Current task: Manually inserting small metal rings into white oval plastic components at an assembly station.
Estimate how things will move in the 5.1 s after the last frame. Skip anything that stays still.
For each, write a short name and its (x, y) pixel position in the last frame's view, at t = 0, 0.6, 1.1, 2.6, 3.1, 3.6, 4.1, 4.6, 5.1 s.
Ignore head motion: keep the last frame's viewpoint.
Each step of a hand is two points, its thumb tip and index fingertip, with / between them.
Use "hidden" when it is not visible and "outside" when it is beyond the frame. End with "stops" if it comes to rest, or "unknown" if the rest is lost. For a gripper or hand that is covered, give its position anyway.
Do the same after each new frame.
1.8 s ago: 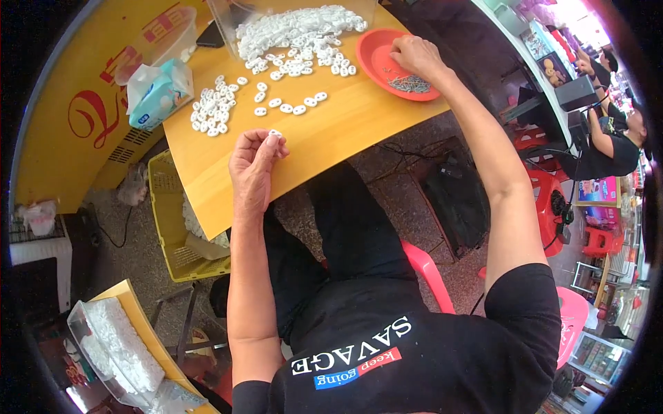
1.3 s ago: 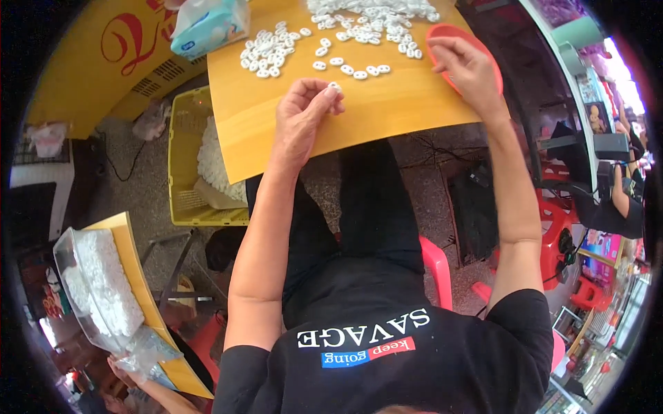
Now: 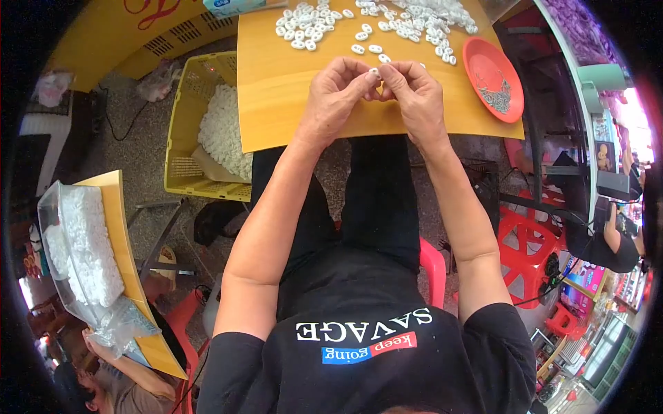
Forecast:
white oval two-hole plastic shell: (357, 49) (357, 49) (357, 49) (382, 67) (384, 65) (381, 64) (379, 64) (377, 66) (373, 64)

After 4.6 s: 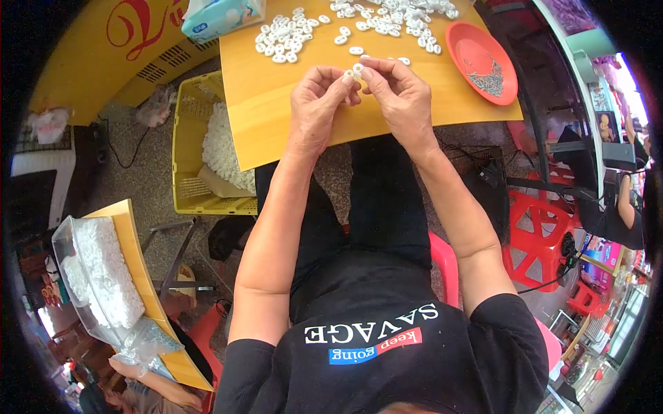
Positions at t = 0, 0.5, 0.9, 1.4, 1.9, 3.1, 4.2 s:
white oval two-hole plastic shell: (358, 69) (354, 68) (356, 68) (360, 68) (367, 59) (393, 69) (429, 91)
right hand: (366, 74)/(363, 64) (362, 71)/(360, 63) (366, 70)/(363, 60) (368, 69)/(361, 62) (375, 62)/(372, 63) (407, 79)/(387, 60) (442, 90)/(430, 84)

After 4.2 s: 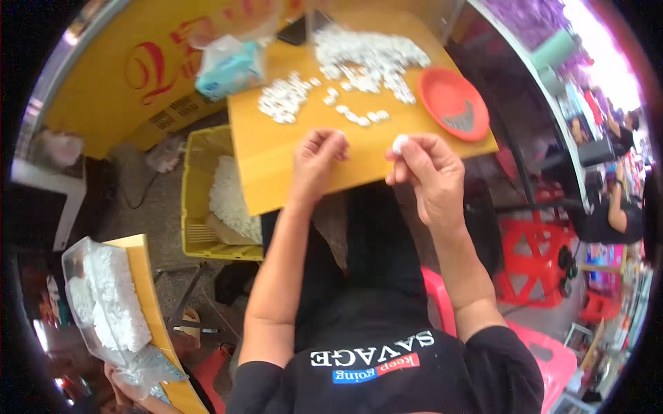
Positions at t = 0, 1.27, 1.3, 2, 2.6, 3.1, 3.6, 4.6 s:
white oval two-hole plastic shell: (342, 109) hidden hidden (353, 125) (358, 131) (357, 127) (356, 126) (349, 129)
right hand: (410, 141)/(401, 138) (347, 110)/(348, 103) (347, 111)/(348, 103) (361, 127)/(355, 120) (366, 134)/(361, 126) (367, 125)/(362, 122) (366, 127)/(362, 122) (357, 131)/(354, 123)

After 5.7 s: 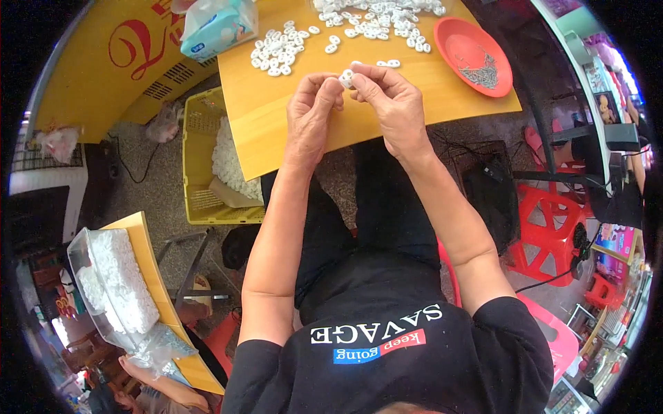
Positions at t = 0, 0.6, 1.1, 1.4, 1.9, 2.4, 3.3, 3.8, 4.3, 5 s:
small white plastic insert: (343, 81) (259, 112) (208, 138) hidden hidden hidden hidden hidden hidden hidden
white oval two-hole plastic shell: (347, 78) (260, 110) (208, 138) hidden hidden hidden hidden hidden hidden hidden
small white plastic insert: hidden hidden hidden hidden hidden hidden (345, 66) (349, 76) (344, 79) (344, 81)
left hand: (332, 81)/(339, 79) (333, 98)/(353, 92) (214, 135)/(210, 128) (223, 125)/(217, 114) (341, 76)/(346, 69) (346, 79)/(350, 75) (342, 73)/(345, 69) (344, 80)/(344, 76) (344, 80)/(344, 80) (343, 83)/(343, 82)
right hand: (357, 78)/(353, 69) (352, 99)/(356, 69) (393, 59)/(389, 53) (364, 58)/(366, 51) (377, 29)/(378, 25) (360, 33)/(356, 26) (353, 62)/(346, 60) (356, 74)/(347, 65) (445, 50)/(445, 45) (475, 55)/(476, 52)

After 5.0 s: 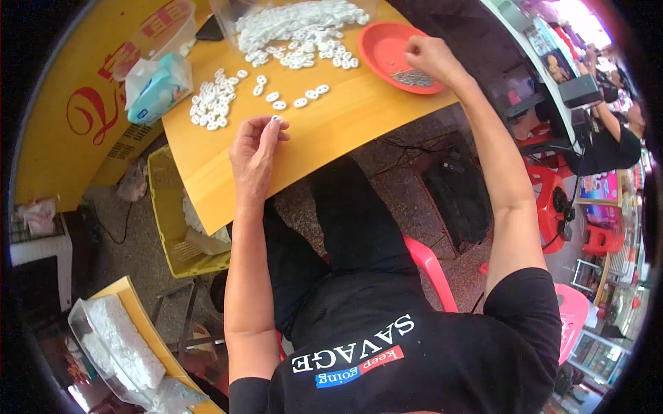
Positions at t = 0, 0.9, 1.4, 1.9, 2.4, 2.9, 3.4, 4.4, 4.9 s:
small metal ring: hidden (288, 114) (287, 115) (287, 115) (287, 114) (286, 115) (287, 115) (279, 123) (276, 123)
right hand: (407, 54)/(408, 50) (291, 109)/(289, 111) (291, 111)/(291, 112) (292, 111)/(291, 117) (292, 110)/(289, 118) (291, 109)/(289, 119) (288, 110)/(291, 118) (280, 117)/(284, 125) (281, 120)/(286, 121)

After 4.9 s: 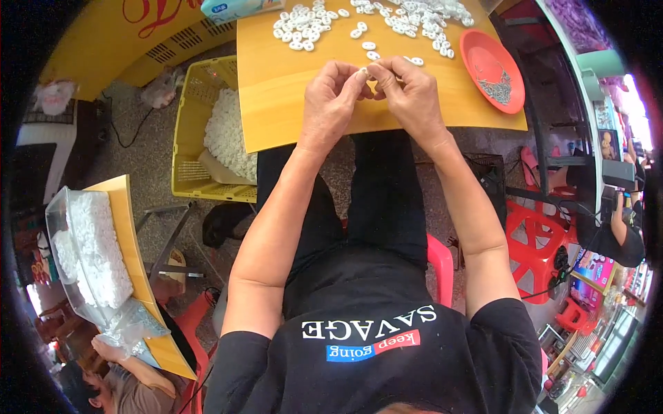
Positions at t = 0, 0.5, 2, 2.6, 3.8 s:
right hand: (374, 69)/(377, 73) (369, 67)/(375, 70) (379, 66)/(377, 73) (375, 56)/(372, 49) (380, 63)/(374, 56)

